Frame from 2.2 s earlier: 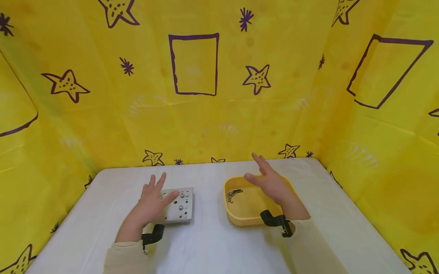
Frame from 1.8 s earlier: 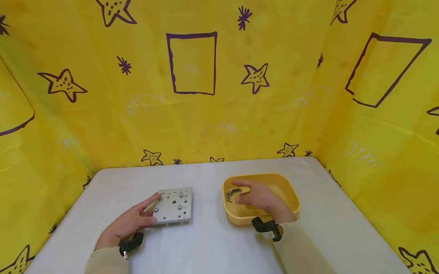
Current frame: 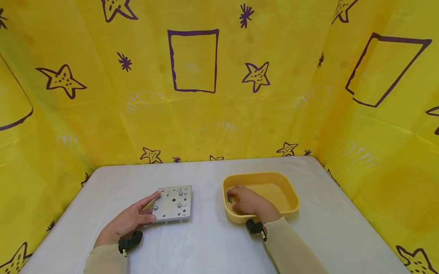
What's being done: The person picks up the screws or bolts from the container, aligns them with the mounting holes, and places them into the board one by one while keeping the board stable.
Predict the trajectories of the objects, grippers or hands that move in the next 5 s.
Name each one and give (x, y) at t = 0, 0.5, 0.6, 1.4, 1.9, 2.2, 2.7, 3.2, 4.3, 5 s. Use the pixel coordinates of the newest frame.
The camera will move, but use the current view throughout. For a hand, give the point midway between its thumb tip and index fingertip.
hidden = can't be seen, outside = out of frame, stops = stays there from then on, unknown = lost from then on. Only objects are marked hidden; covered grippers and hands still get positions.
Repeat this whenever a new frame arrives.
small silver screw: hidden hidden hidden (241, 190) (238, 181) (216, 180) (186, 204) (182, 211) (179, 214) (178, 214)
right hand: (228, 203) (228, 204) (228, 204) (240, 195) (235, 178) (212, 178) (183, 203) (177, 210) (175, 212) (227, 184)

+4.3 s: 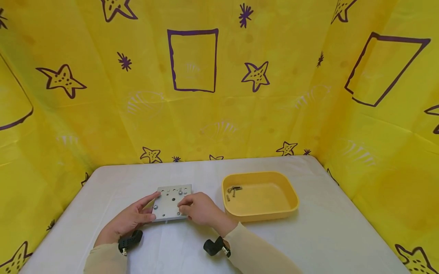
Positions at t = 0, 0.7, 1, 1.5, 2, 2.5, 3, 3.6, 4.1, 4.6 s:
small silver screw: hidden hidden hidden hidden hidden hidden (234, 199) (220, 182) (181, 193) (164, 212)
right hand: (175, 211) (226, 183) (227, 201) (226, 202) (226, 204) (230, 205) (230, 203) (216, 181) (178, 194) (159, 210)

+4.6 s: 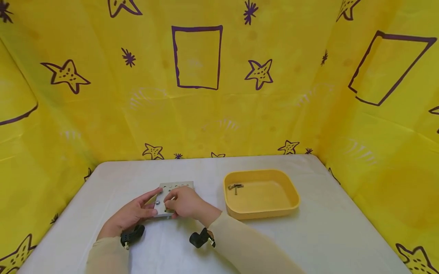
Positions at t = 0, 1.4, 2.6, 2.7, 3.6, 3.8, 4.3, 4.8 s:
right hand: (161, 206) (160, 208) (234, 196) (234, 195) (230, 198) (229, 199) (231, 202) (234, 195)

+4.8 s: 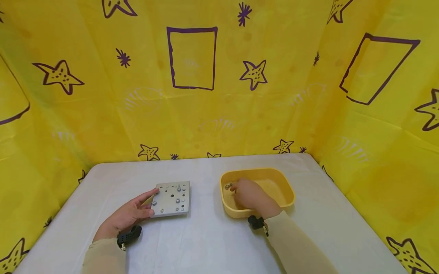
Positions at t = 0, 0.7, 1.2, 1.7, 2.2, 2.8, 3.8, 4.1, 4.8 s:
small silver screw: (233, 192) (224, 175) (186, 192) (183, 203) stops
right hand: (230, 194) (221, 175) (183, 192) (178, 201) (176, 203) (201, 177) (232, 193) (234, 194) (237, 198)

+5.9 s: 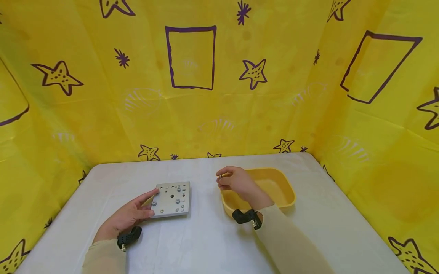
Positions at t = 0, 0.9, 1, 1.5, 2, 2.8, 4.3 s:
small silver screw: (221, 177) (187, 189) (187, 189) (183, 192) stops
right hand: (214, 180) (184, 189) (183, 189) (179, 191) (178, 193) (177, 194) (230, 191)

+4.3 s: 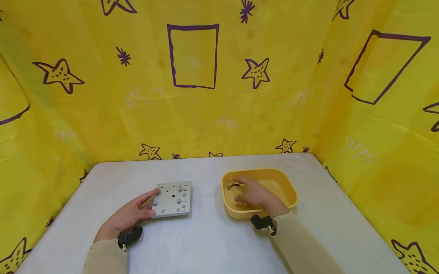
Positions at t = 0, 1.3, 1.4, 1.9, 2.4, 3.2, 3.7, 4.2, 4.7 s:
small silver screw: (235, 184) (239, 190) (239, 190) (241, 186) (232, 170) (172, 183) (168, 188) stops
right hand: (232, 191) (238, 196) (238, 196) (238, 190) (227, 171) (168, 182) (164, 188) stops

